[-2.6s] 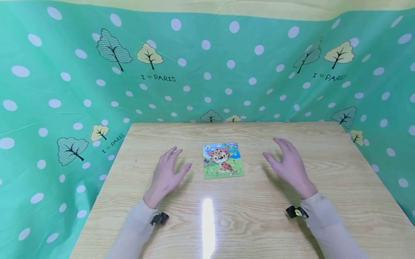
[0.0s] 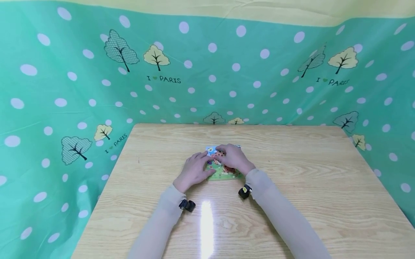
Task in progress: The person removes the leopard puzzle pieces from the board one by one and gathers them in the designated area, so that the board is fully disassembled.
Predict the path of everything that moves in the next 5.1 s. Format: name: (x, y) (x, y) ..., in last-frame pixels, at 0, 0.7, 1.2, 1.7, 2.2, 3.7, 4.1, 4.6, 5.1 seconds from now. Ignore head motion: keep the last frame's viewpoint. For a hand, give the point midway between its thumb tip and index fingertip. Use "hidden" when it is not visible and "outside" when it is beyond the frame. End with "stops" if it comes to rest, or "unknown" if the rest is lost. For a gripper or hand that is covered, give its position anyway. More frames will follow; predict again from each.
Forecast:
puzzle piece with sun and leopard ear: (212, 151) (212, 151) (213, 151) (213, 151) (214, 151) (219, 151) (225, 151) (233, 152) (242, 153)
right hand: (212, 153) (211, 153) (211, 155) (212, 154) (211, 154) (220, 148) (226, 148) (236, 148) (246, 148)

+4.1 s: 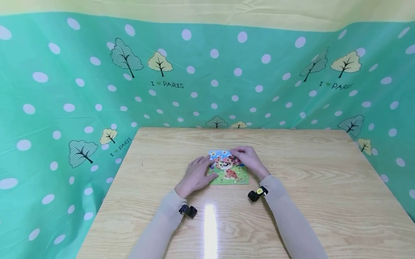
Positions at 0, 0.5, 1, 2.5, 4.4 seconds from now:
puzzle piece with sun and leopard ear: (228, 155) (236, 156) (245, 157) (273, 155) (278, 152)
right hand: (228, 152) (238, 152) (248, 152) (275, 150) (274, 146)

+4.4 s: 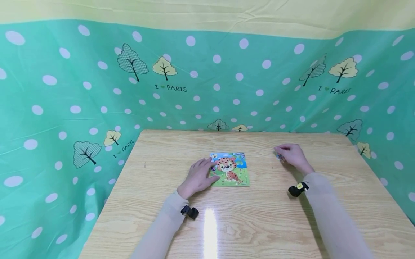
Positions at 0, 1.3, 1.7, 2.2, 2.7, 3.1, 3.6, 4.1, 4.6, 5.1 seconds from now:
right hand: (274, 149) (237, 155) (227, 158) (220, 161) (220, 161) (220, 161) (220, 158) (220, 158) (222, 160) (224, 159)

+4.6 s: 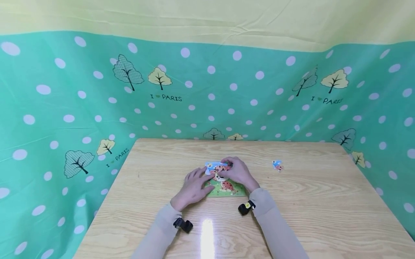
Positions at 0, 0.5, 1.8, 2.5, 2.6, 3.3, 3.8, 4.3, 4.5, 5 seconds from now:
puzzle piece with spotted leopard forehead: (219, 167) (221, 167) (221, 162) (222, 162) (225, 159) (246, 158) (265, 158) (276, 160) (281, 159) (289, 162)
right hand: (217, 169) (219, 168) (221, 164) (225, 162) (228, 160) (251, 159) (271, 158) (282, 159) (286, 159) (295, 160)

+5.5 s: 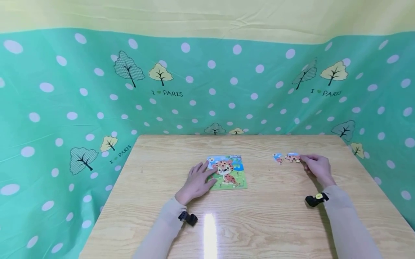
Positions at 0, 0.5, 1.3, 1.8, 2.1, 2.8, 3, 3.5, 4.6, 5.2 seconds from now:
right hand: (301, 157) (300, 157) (298, 153) (275, 153) (263, 155) (246, 159) (242, 160) (235, 161) (231, 165) (230, 160)

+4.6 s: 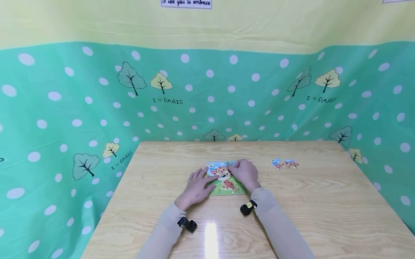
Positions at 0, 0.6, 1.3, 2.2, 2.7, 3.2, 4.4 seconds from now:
puzzle piece with blue sky and foliage: (233, 165) (236, 166) (236, 168) (237, 169) (240, 168) (248, 169) (271, 164)
right hand: (230, 171) (229, 166) (233, 171) (234, 172) (242, 171) (249, 172) (271, 167)

